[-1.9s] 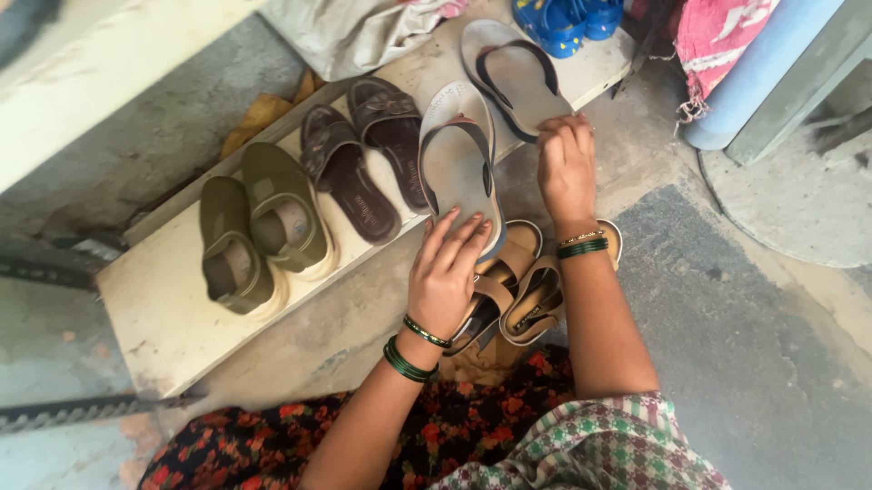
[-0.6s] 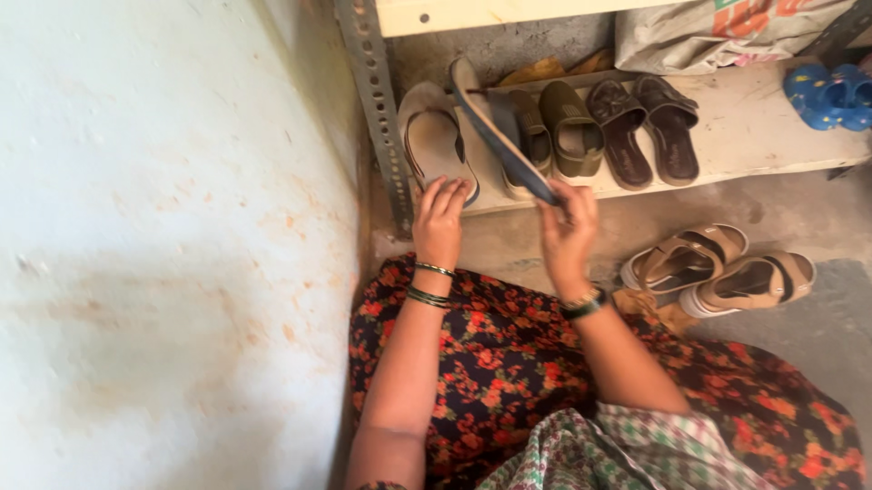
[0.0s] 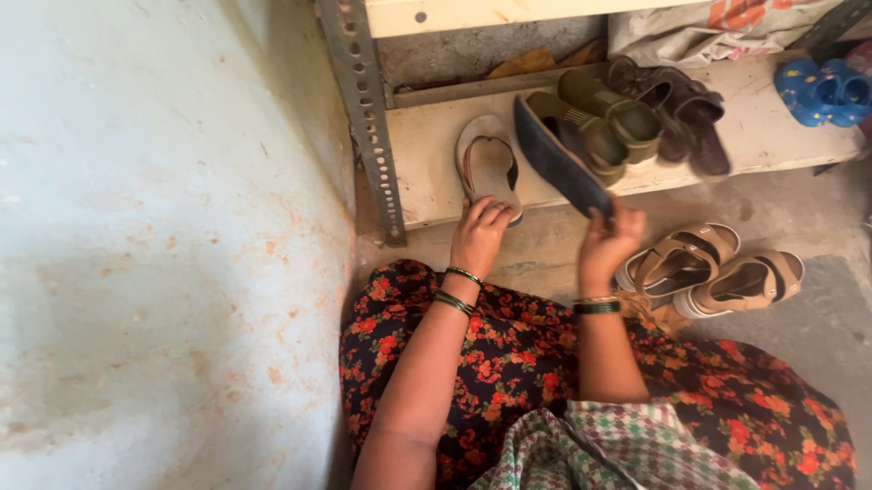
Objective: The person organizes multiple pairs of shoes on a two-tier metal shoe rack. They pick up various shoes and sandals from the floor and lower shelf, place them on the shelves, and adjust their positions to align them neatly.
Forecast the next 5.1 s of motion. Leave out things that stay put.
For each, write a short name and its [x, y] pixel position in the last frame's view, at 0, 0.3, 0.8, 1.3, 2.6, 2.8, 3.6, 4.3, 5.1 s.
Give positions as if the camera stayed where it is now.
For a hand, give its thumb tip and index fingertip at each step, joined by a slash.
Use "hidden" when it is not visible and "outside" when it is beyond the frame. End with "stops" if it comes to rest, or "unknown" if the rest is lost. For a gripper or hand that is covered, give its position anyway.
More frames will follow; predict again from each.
grey flip-flop: [488, 166] [461, 161] [426, 154] [417, 159] [427, 170] stops
grey flip-flop: [561, 157] [537, 159] [479, 142] [467, 147] [478, 162] stops
olive green slip-on shoe: [583, 136] [584, 151] [576, 150] [576, 150] [576, 150] [576, 150] [597, 195] [758, 281] [825, 277]
olive green slip-on shoe: [612, 114] [621, 123] [613, 122] [613, 122] [613, 122] [613, 122] [664, 167] [816, 276] [853, 295]
left hand: [501, 222]/[511, 208] [479, 210]/[488, 195] [438, 208]/[446, 197] [456, 227]/[440, 192] [486, 219]/[476, 181] [562, 230]/[561, 183] [623, 254]/[605, 233] [701, 326]/[709, 312] [774, 307]/[777, 306]
right hand: [593, 212]/[605, 191] [561, 217]/[569, 201] [484, 207]/[472, 190] [461, 220]/[466, 201] [560, 204]/[568, 175] [625, 187]/[651, 140] [711, 232]/[722, 221] [823, 306]/[834, 303] [847, 281]/[833, 289]

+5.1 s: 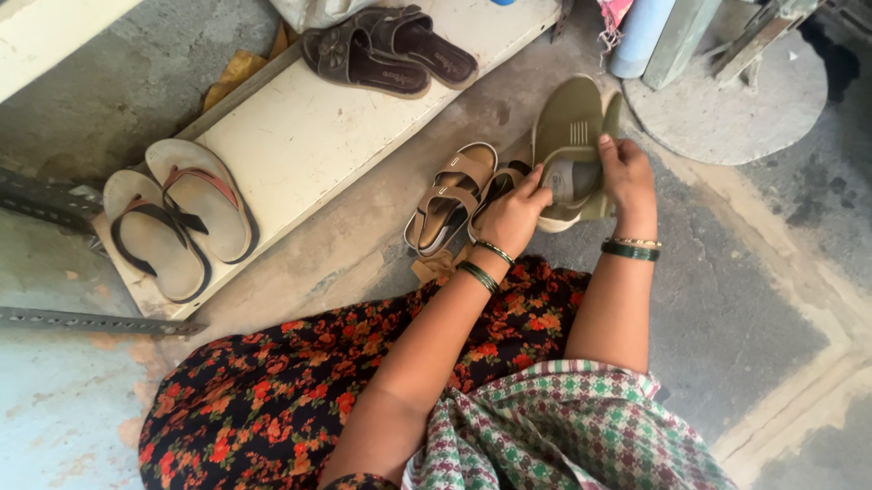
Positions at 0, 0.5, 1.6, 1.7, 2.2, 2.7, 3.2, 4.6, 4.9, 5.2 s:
dark brown slide sandal with bow: [365, 65] [365, 65] [355, 82] [353, 95] [277, 160] [246, 154] [241, 145] [262, 157] stops
dark brown slide sandal with bow: [420, 48] [420, 48] [420, 48] [409, 52] [397, 77] [314, 119] [299, 115] [301, 127] stops
left hand: [541, 200]/[543, 198] [466, 146]/[460, 113] [427, 123]/[421, 115] [425, 139]/[418, 132] [339, 204]/[335, 198] [324, 192]/[317, 190] [327, 186]/[319, 178] [516, 213]/[504, 158] [564, 229]/[564, 164] [571, 226]/[571, 167]
right hand: [601, 139]/[603, 147] [540, 134]/[572, 104] [438, 105]/[464, 60] [432, 108]/[448, 68] [413, 131]/[451, 80] [349, 167]/[387, 106] [339, 165]/[370, 106] [526, 192]/[576, 132] [582, 168]/[633, 145] [603, 168]/[644, 176]

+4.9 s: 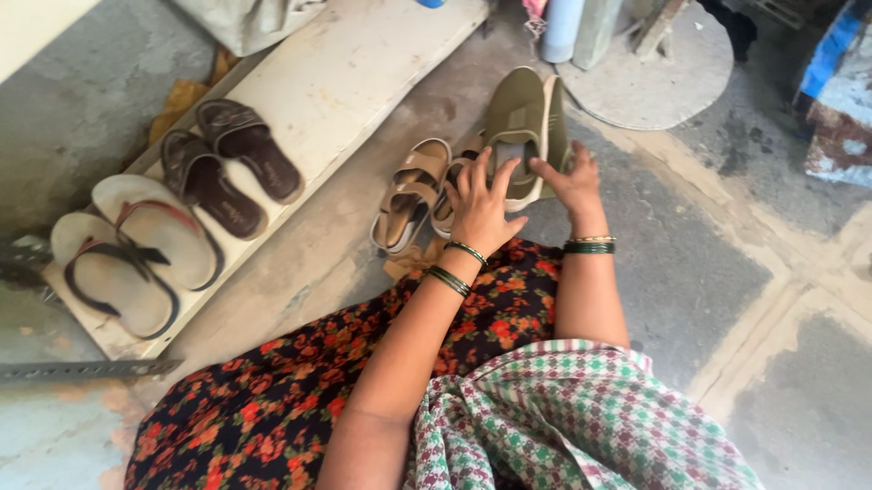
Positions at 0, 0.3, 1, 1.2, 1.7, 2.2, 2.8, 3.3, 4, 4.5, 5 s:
olive green slip-on shoe: [515, 133] [515, 133] [508, 140] [496, 138] [342, 103] [302, 109] [301, 109] [296, 104] [304, 109] stops
olive green slip-on shoe: [555, 129] [555, 129] [559, 134] [551, 127] [446, 100] [369, 98] [339, 77] stops
tan strap sandal with white sole: [455, 186] [455, 186] [455, 186] [455, 186] [455, 186] [455, 186] [455, 186] [455, 186] [478, 187] [485, 181] [480, 171]
left hand: [523, 222]/[514, 160] [529, 218]/[521, 162] [522, 199]/[498, 185] [513, 207]/[488, 193] [377, 171]/[355, 166] [359, 151]/[334, 145] [360, 148]/[340, 152] [356, 147]/[303, 120] [430, 242]/[415, 220] [408, 254]/[403, 231] [428, 249]/[423, 230]
right hand: [532, 163]/[575, 137] [551, 161]/[589, 165] [542, 177]/[556, 169] [544, 170]/[561, 160] [472, 164]/[486, 148] [421, 152]/[425, 139] [380, 125]/[368, 102] [372, 136]/[372, 94] [454, 204]/[471, 169] [457, 225]/[464, 203] [458, 222]/[465, 194]

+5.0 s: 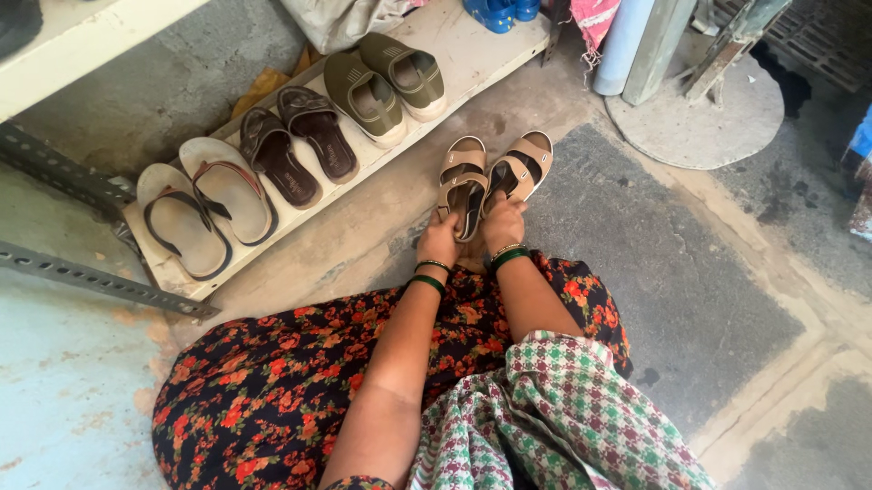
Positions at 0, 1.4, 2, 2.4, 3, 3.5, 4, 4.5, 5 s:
tan strap sandal with white sole: [463, 185] [468, 41] [457, 46] [446, 46] [441, 41] [440, 44] [441, 45] [432, 40] [432, 40]
tan strap sandal with white sole: [518, 173] [537, 69] [524, 55] [500, 14] [474, 7] [472, 10] [477, 16] [458, 16] [458, 16]
left hand: [459, 241]/[457, 222] [501, 75]/[478, 78] [477, 99]/[477, 68] [485, 99]/[475, 64] [484, 89]/[468, 59] [486, 85]/[462, 56] [484, 88]/[463, 55] [419, 113]/[379, 72] [414, 150]/[387, 135]
right hand: [491, 221]/[500, 196] [531, 135]/[546, 126] [520, 133]/[535, 124] [523, 84]/[535, 55] [507, 66]/[514, 43] [503, 62]/[513, 36] [502, 66]/[524, 19] [466, 67]/[494, 28] [421, 122]/[418, 98]

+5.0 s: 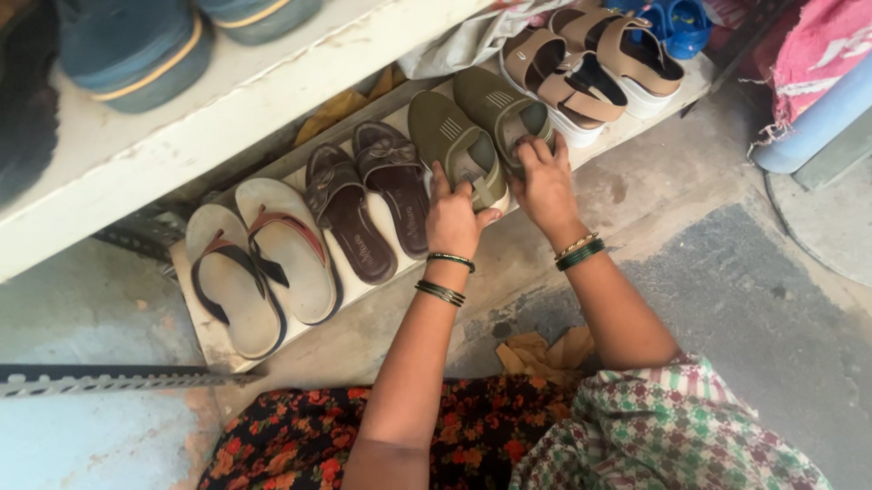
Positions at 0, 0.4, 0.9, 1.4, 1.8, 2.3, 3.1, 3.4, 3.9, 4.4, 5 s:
grey flip-flop: [234, 282] [234, 282] [234, 282] [234, 282] [234, 282] [205, 260] [210, 289] stops
grey flip-flop: [289, 249] [289, 249] [289, 249] [289, 249] [289, 249] [262, 226] [268, 255] stops
olive green slip-on shoe: [456, 150] [441, 158] stops
olive green slip-on shoe: [504, 120] [486, 127] [479, 129] stops
dark brown slide sandal with bow: [349, 214] [349, 214] [349, 214] [344, 192] [337, 187] [337, 187] [337, 187] [337, 187] [337, 194] [334, 205] [334, 229]
dark brown slide sandal with bow: [394, 185] [394, 185] [394, 185] [391, 170] [382, 176] [382, 176] [382, 176] [382, 176] [387, 182] [378, 183] [379, 196]
left hand: [501, 215]/[470, 190] [493, 220]/[461, 190] [394, 272]/[379, 229] [382, 256]/[391, 236] [310, 275]/[294, 244] [277, 296]/[273, 267] [287, 298]/[267, 266] [407, 265]/[399, 224] [399, 240]/[384, 210] [404, 240]/[389, 222] [495, 221]/[477, 167]
right hand: [514, 178]/[517, 151] [505, 184]/[504, 156] [415, 219]/[416, 188] [405, 227]/[412, 196] [334, 277]/[326, 237] [309, 294]/[292, 265] [326, 286]/[320, 247] [410, 232]/[420, 192] [413, 239]/[431, 199] [408, 240]/[423, 193] [502, 188]/[513, 139]

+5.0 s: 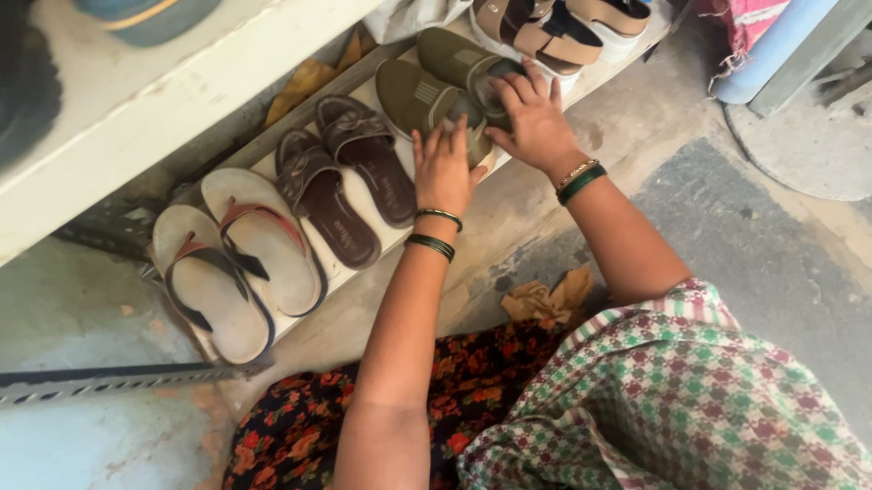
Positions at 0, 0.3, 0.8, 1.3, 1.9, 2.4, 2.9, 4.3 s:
dark brown slide sandal with bow: [327, 200] [327, 200] [327, 200] [327, 200] [318, 180] [328, 186] stops
left hand: [487, 170]/[464, 115] [488, 166]/[466, 127] [484, 173]/[460, 136] [435, 215]/[407, 162] [390, 234]/[371, 209] [436, 213]/[415, 180] [560, 91]/[560, 28] [575, 85]/[571, 59]
right hand: [491, 135]/[498, 81] [491, 130]/[502, 107] [498, 138]/[502, 100] [467, 158]/[472, 129] [396, 207]/[400, 161] [466, 177]/[468, 135] [615, 82]/[650, 21] [603, 41]/[625, 10]

